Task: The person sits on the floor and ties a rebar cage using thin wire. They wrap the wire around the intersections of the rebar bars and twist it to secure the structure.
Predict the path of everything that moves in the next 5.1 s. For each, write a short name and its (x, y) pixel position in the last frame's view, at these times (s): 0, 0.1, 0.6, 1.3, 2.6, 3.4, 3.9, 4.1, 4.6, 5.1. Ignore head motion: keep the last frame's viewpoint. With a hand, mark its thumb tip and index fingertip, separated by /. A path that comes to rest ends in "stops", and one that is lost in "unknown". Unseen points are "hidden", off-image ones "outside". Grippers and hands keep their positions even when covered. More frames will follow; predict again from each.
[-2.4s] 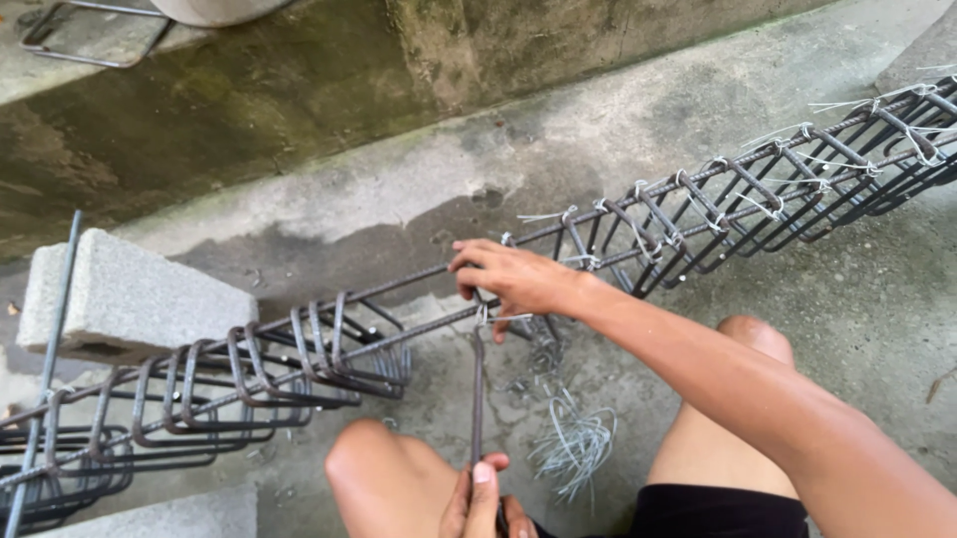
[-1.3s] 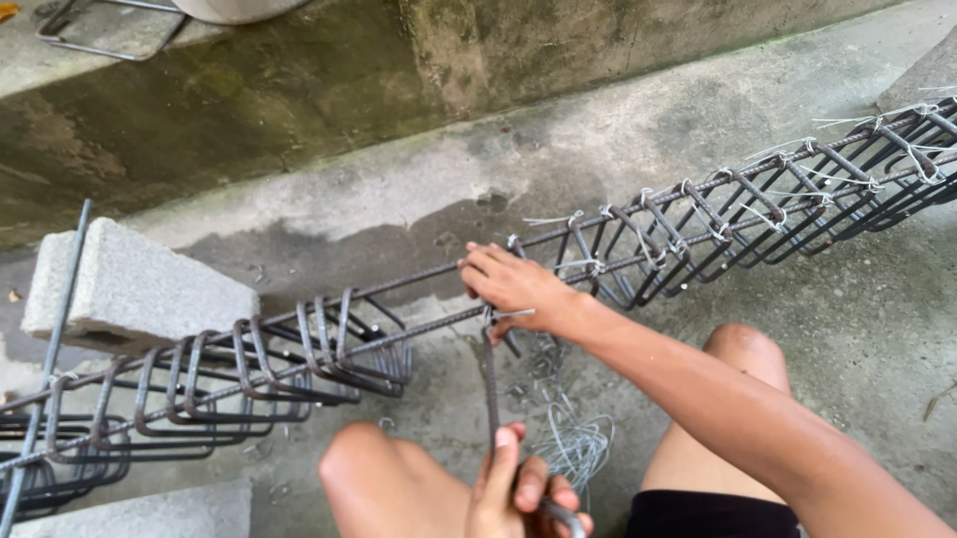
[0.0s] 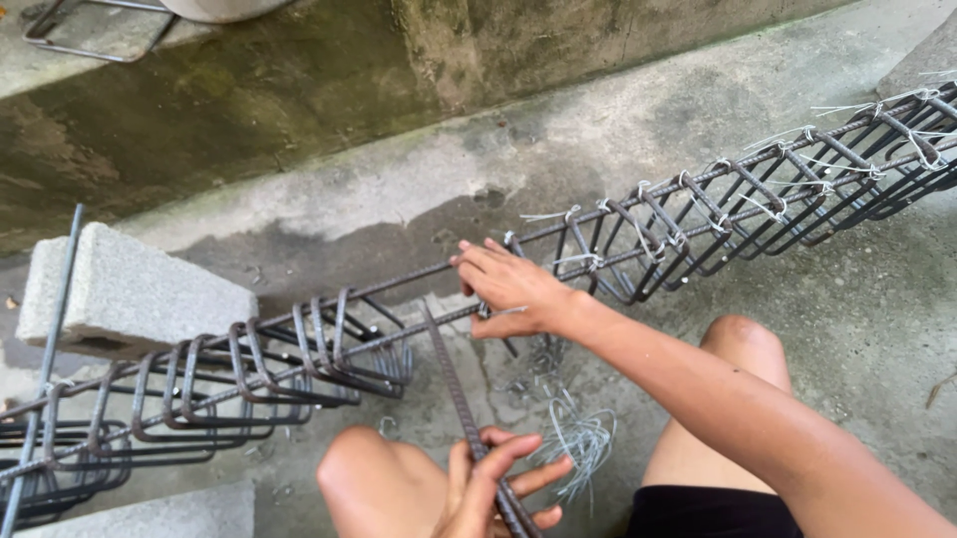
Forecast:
rebar tying hook: (471, 429) (468, 427) (469, 430) (470, 433) (445, 424) (402, 425) (394, 421) (392, 427) (429, 444) (452, 452)
left hand: (511, 451)/(513, 434) (485, 447)/(520, 438) (518, 523)/(493, 442) (501, 520)/(489, 453) (417, 501)/(437, 426) (422, 474)/(382, 444) (341, 447)/(356, 435) (324, 461)/(350, 454) (335, 505)/(383, 481) outside/(408, 508)
right hand: (478, 323)/(472, 287) (480, 322)/(475, 287) (483, 340)/(474, 288) (472, 342)/(475, 287) (479, 326)/(474, 287) (477, 328)/(472, 289) (487, 347)/(473, 288) (507, 338)/(470, 290) stops

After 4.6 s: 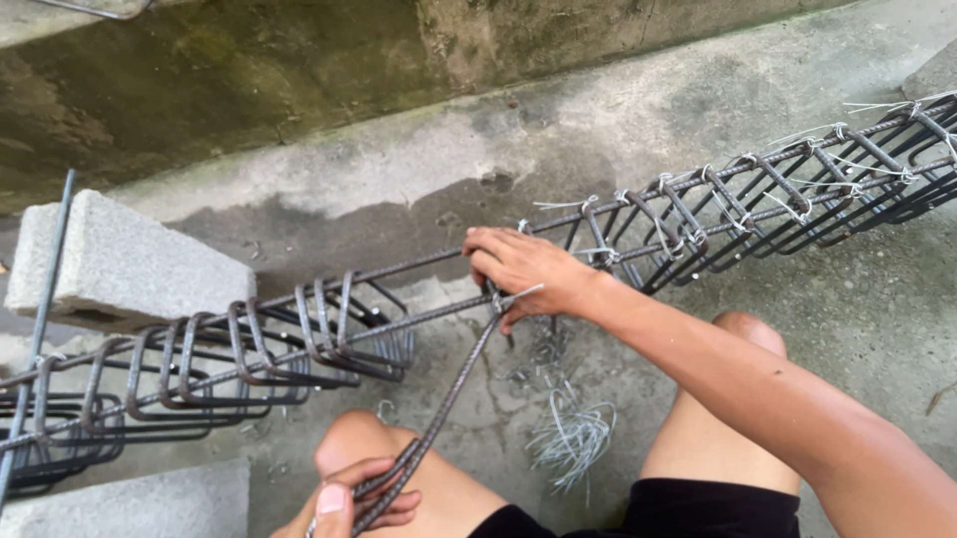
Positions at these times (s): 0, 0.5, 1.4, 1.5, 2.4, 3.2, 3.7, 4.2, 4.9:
rebar tying hook: (432, 430) (455, 439) (429, 424) (438, 422) (462, 427) (487, 433) (514, 437) (511, 429) (509, 428)
left hand: (336, 489)/(384, 465) (370, 532)/(409, 494) (367, 466)/(380, 491) (405, 468)/(396, 507) (432, 486)/(436, 487) (454, 497)/(460, 501) (484, 494)/(452, 488) (484, 495)/(506, 516) (483, 490)/(504, 519)
right hand: (510, 333)/(483, 275) (510, 332)/(485, 271) (511, 329)/(483, 270) (511, 329)/(482, 271) (510, 327)/(485, 273) (512, 338)/(489, 278) (515, 327)/(484, 281) (509, 323)/(472, 269) (479, 305)/(492, 278)

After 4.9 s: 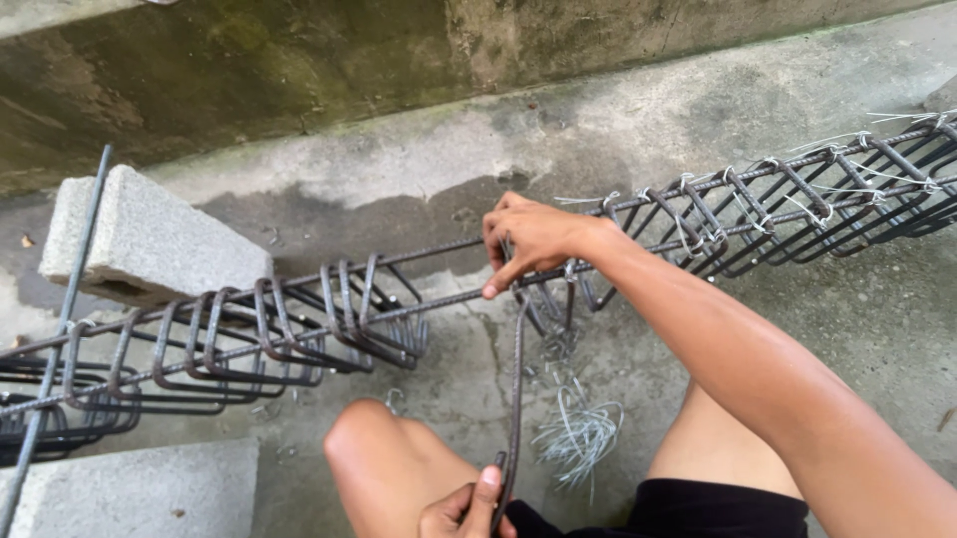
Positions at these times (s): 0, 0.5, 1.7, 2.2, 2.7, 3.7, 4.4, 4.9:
rebar tying hook: (516, 421) (516, 418) (543, 436) (462, 418) (414, 231) (471, 241) (449, 176) (478, 245)
left hand: (489, 480)/(507, 510) (493, 478)/(508, 515) (481, 503)/(467, 505) (482, 513)/(475, 494) (405, 269)/(387, 285) (461, 248)/(447, 262) (440, 192)/(426, 208) (465, 256)/(441, 275)
right hand: (493, 297)/(507, 271) (511, 281)/(494, 216) (490, 265)/(492, 226) (494, 252)/(493, 229) (499, 255)/(520, 206) (498, 254)/(529, 210) stops

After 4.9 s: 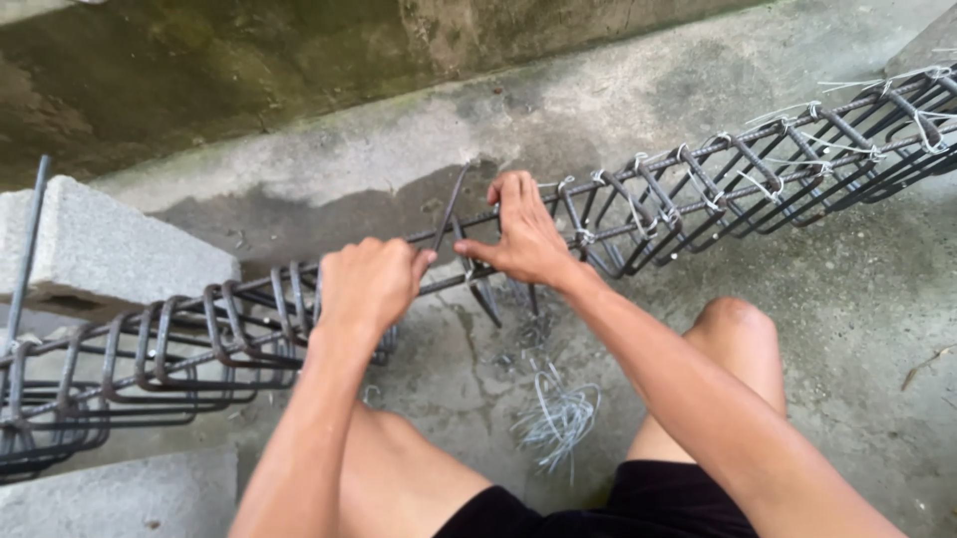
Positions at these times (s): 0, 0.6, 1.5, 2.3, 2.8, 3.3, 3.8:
rebar tying hook: (437, 244) (423, 274) (406, 271) (404, 268) (395, 267) (418, 281) (485, 411)
piece of thin tie wire: hidden hidden hidden (523, 381) (558, 360) (549, 352) (528, 358)
bundle of thin tie wires: (556, 418) (556, 418) (552, 430) (529, 435) stops
left hand: (422, 257)/(400, 276) (422, 303)/(442, 341) (410, 306)/(443, 347) (410, 305)/(444, 341) (414, 305)/(431, 318) (435, 312)/(441, 360) (507, 431)/(511, 420)
right hand: (461, 253)/(492, 203) (499, 303)/(514, 282) (537, 436)/(537, 418) (519, 387)/(525, 398) (583, 343)/(585, 379) (572, 335)/(572, 367) (561, 332)/(566, 361)

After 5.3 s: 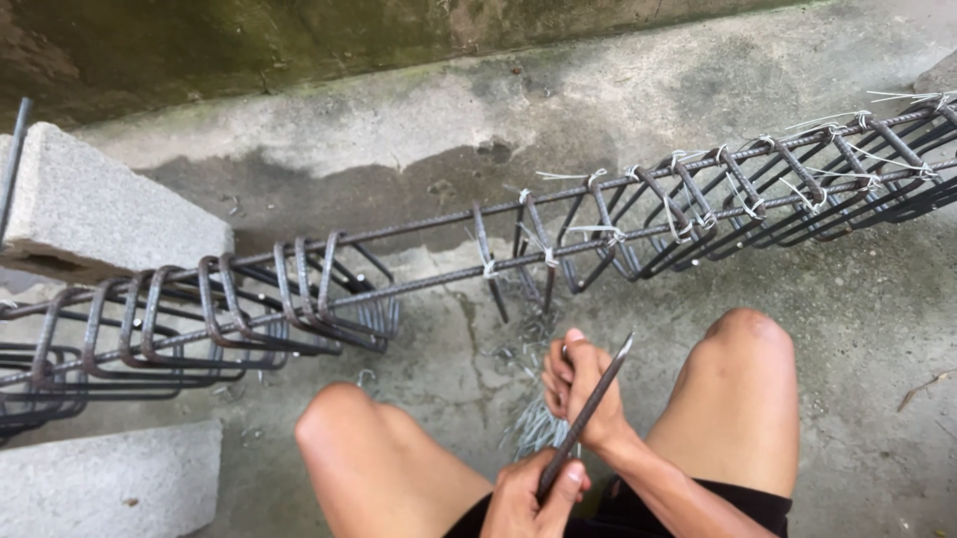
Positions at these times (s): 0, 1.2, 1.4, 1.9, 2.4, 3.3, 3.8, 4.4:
rebar tying hook: (579, 426) (561, 428) (521, 423) (585, 429) (565, 423) (563, 433) (565, 437) (544, 428)
piece of thin tie wire: (567, 366) (572, 383) (579, 399) (590, 407) (597, 414) (588, 422) (579, 427) (577, 408)
left hand: (575, 473)/(578, 486) (556, 473)/(562, 492) (534, 476)/(543, 497) (573, 477)/(578, 484) (567, 472)/(571, 493) (561, 482)/(565, 501) (561, 486)/(565, 506) (551, 470)/(558, 488)
right hand: (572, 334)/(574, 379) (574, 332)/(565, 368) (580, 337)/(575, 397) (589, 323)/(602, 373) (607, 331)/(613, 379) (578, 357)/(578, 400) (559, 377)/(566, 398) (566, 364)/(578, 393)

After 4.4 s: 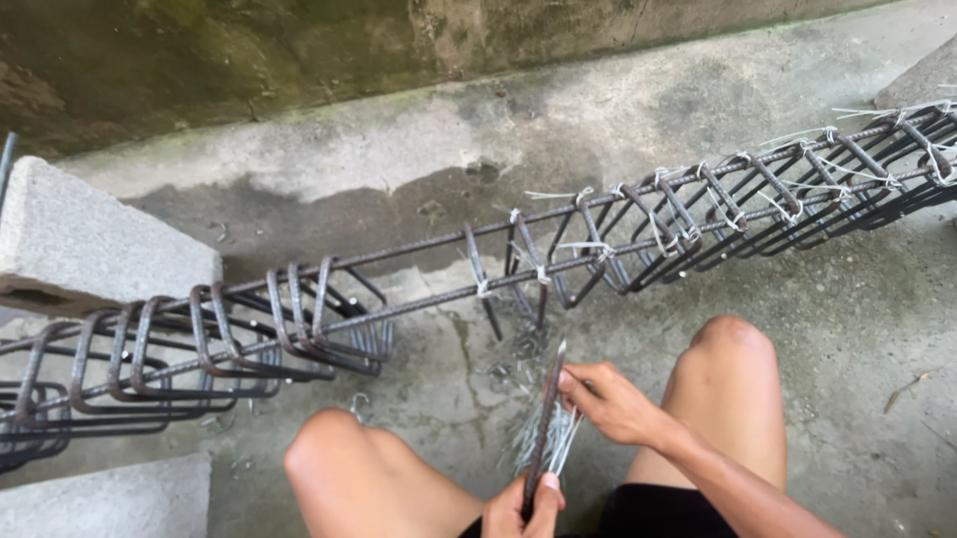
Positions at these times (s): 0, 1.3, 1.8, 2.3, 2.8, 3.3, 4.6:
rebar tying hook: (540, 444) (506, 428) (483, 358) (470, 300) (414, 195) (418, 248) (390, 316)
piece of thin tie wire: (571, 423) (555, 408) (558, 401) (567, 400) (568, 403) (564, 405) (468, 197)
left hand: (549, 487)/(556, 505) (517, 480)/(522, 483) (506, 424)/(493, 370) (476, 339)/(460, 297) (409, 220)/(398, 196) (409, 270)/(415, 244) (404, 353)/(402, 358)
right hand: (559, 379)/(572, 408) (561, 443)/(548, 411) (578, 418)/(559, 398) (576, 412)/(564, 400) (576, 415)/(564, 404) (571, 419)/(559, 405) (460, 199)/(473, 206)

